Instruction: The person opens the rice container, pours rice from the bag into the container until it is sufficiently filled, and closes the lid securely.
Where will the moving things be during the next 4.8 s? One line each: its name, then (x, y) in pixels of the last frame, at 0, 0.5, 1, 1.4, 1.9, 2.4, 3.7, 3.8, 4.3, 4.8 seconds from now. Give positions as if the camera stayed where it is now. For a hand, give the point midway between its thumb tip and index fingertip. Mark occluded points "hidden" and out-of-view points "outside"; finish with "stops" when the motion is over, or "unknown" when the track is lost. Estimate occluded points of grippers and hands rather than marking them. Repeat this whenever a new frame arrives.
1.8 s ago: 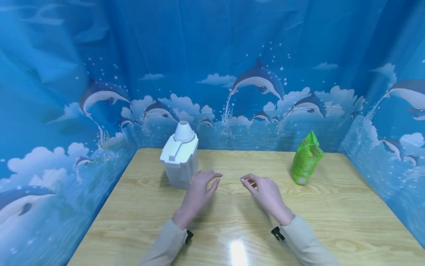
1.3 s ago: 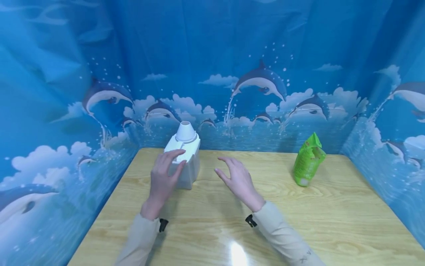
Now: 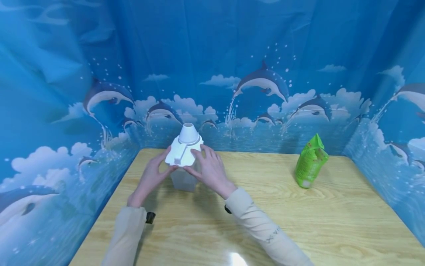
white lid with cone-shaped cup: (185, 149) (190, 151) (197, 152) (204, 152) (211, 152) (218, 153) (237, 158) stops
clear plastic container: (185, 177) (190, 179) (197, 180) (203, 180) (211, 181) (217, 181) (235, 189) (236, 189) stops
left hand: (175, 155) (180, 158) (188, 159) (195, 161) (203, 161) (210, 162) (230, 168) (231, 169) stops
right hand: (187, 159) (194, 161) (202, 161) (210, 162) (217, 163) (224, 163) (246, 171) (247, 172) (248, 174) (245, 168)

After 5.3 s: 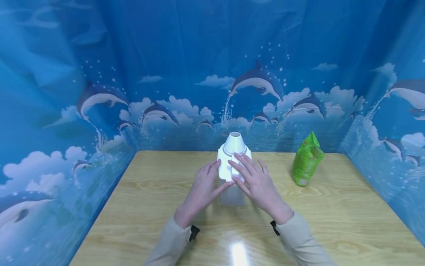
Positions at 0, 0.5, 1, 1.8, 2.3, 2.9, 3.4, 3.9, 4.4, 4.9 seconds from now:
left hand: (226, 171) (215, 161) (216, 157) (219, 161) (220, 160) (220, 162) (220, 162) (220, 161) (215, 157) (222, 161)

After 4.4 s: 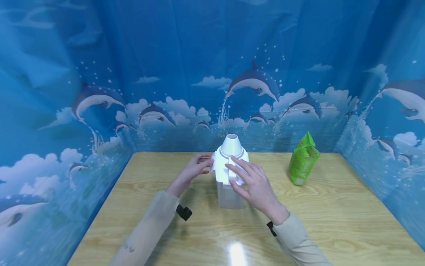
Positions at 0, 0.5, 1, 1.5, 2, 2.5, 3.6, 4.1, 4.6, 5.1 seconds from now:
left hand: (212, 157) (220, 162) (229, 173) (229, 176) stops
right hand: (227, 173) (228, 172) (231, 170) (232, 170) (232, 171) (243, 156) (245, 163) stops

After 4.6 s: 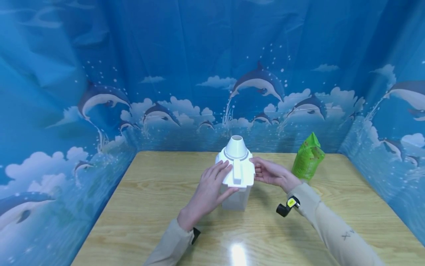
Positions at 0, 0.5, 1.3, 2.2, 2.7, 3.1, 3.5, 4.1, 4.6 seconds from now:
white lid with cone-shaped cup: (236, 165) (236, 165) (237, 165) (239, 167) (242, 167) (242, 168) (243, 167) (242, 169) (243, 171)
left hand: (234, 178) (234, 178) (235, 177) (236, 174) (231, 172) (234, 178) (229, 175) (217, 167) (218, 170)
right hand: (249, 163) (249, 162) (252, 155) (252, 159) (261, 163) (256, 156) (261, 160) (268, 175) (261, 165)

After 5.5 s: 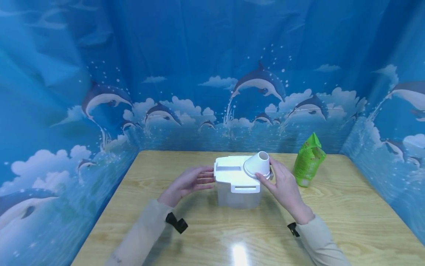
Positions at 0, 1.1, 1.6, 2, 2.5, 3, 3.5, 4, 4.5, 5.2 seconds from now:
left hand: (212, 169) (214, 168) (211, 165) (214, 159) (235, 173) stops
right hand: (261, 165) (260, 166) (261, 166) (261, 166) (261, 166) (260, 166) (260, 166) (268, 159) (268, 167) (267, 168)

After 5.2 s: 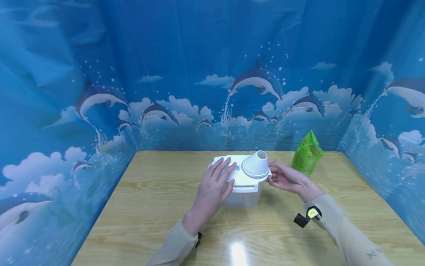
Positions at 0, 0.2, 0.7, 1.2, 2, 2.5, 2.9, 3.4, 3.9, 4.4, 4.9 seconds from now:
white lid with cone-shaped cup: (241, 169) (241, 170) (240, 169) (241, 169) (241, 169) (241, 169) (241, 168) (227, 157) (196, 155) (190, 173) (195, 181)
clear plastic container: (240, 195) (240, 195) (240, 195) (240, 195) (239, 194) (238, 194) (239, 193) (238, 185) stops
right hand: (266, 166) (266, 167) (265, 165) (266, 157) (259, 165) (261, 165) (261, 163) (260, 164) (257, 168) (259, 171) (259, 171)

